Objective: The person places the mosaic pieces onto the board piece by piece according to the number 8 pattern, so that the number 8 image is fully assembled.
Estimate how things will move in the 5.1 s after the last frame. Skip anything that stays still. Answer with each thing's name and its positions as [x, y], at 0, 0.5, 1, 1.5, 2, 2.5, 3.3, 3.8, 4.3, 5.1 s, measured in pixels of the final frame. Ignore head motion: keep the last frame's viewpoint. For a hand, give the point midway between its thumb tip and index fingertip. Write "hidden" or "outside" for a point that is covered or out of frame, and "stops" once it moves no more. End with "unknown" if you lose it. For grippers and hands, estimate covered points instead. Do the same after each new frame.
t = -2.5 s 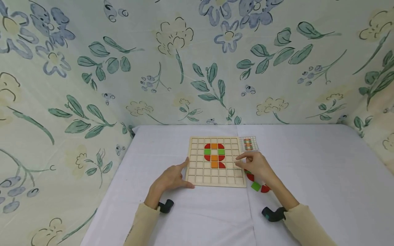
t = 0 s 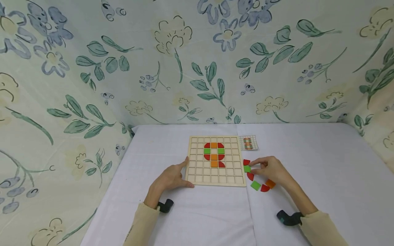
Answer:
green square tile: [247, 169] [249, 168] [252, 167] [243, 165] [226, 171] [225, 171] stops
right hand: [254, 169] [255, 169] [258, 169] [249, 168] [232, 173] [230, 173] [228, 172] [234, 166] [252, 161] [249, 164]

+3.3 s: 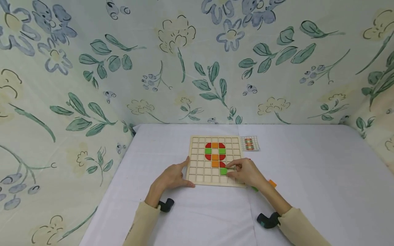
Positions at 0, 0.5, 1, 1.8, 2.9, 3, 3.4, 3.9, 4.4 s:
red quarter-circle tile: [247, 161] [247, 161] [247, 161] [249, 164] [249, 164] [250, 165] [239, 168] [227, 178] [226, 178]
right hand: [229, 173] [236, 167] [253, 162] [250, 165] [254, 166] [254, 166] [243, 170] [230, 180] [231, 180]

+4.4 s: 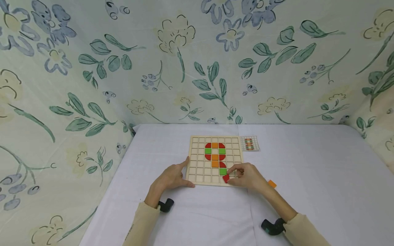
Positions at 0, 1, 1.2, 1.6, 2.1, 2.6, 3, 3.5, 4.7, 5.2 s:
orange square tile: [272, 184] [272, 184] [272, 184] [272, 184] [271, 183] [270, 183] [269, 178] [269, 176] [254, 172] [230, 175]
right hand: [231, 180] [228, 180] [228, 180] [241, 176] [266, 181] [273, 184] [274, 180] [276, 179] [261, 175] [235, 176]

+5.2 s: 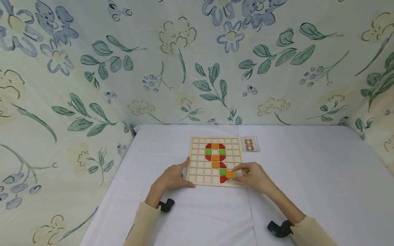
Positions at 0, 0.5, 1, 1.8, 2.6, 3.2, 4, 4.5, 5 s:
orange square tile: [230, 175] [218, 178] stops
red quarter-circle tile: [266, 189] [266, 189] [266, 189] [266, 189] [266, 189] [266, 189] [266, 189] [264, 188] [264, 181]
right hand: [236, 177] [224, 180] [223, 180] [220, 180] [225, 180] [260, 179] [269, 192] [265, 191] [272, 184]

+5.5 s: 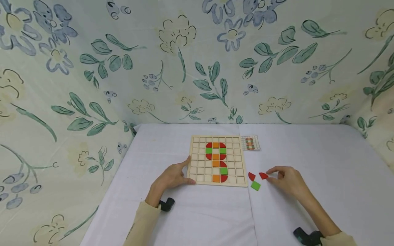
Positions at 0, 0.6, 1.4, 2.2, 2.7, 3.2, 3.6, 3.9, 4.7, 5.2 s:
red quarter-circle tile: [263, 176] [263, 175] [228, 166] [210, 164] stops
green square tile: [255, 186] [255, 186] [255, 186] [255, 186] [255, 186] [255, 186] [255, 186] [255, 186] [259, 180] [260, 179]
right hand: [271, 179] [270, 178] [235, 167] [215, 165] [214, 165] [224, 162] [249, 169] [259, 181] [264, 183] [266, 181]

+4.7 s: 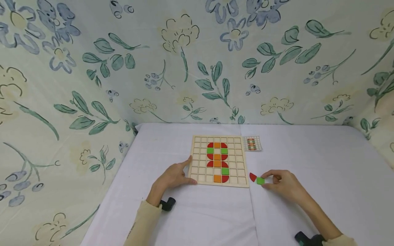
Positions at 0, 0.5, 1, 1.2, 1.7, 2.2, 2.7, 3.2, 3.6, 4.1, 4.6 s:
green square tile: [260, 180] [261, 180] [249, 175] [233, 174] [214, 171] [211, 170] stops
right hand: [266, 183] [268, 182] [256, 176] [240, 175] [220, 173] [216, 172] [215, 172] [216, 171] [235, 169] [256, 177] [260, 180]

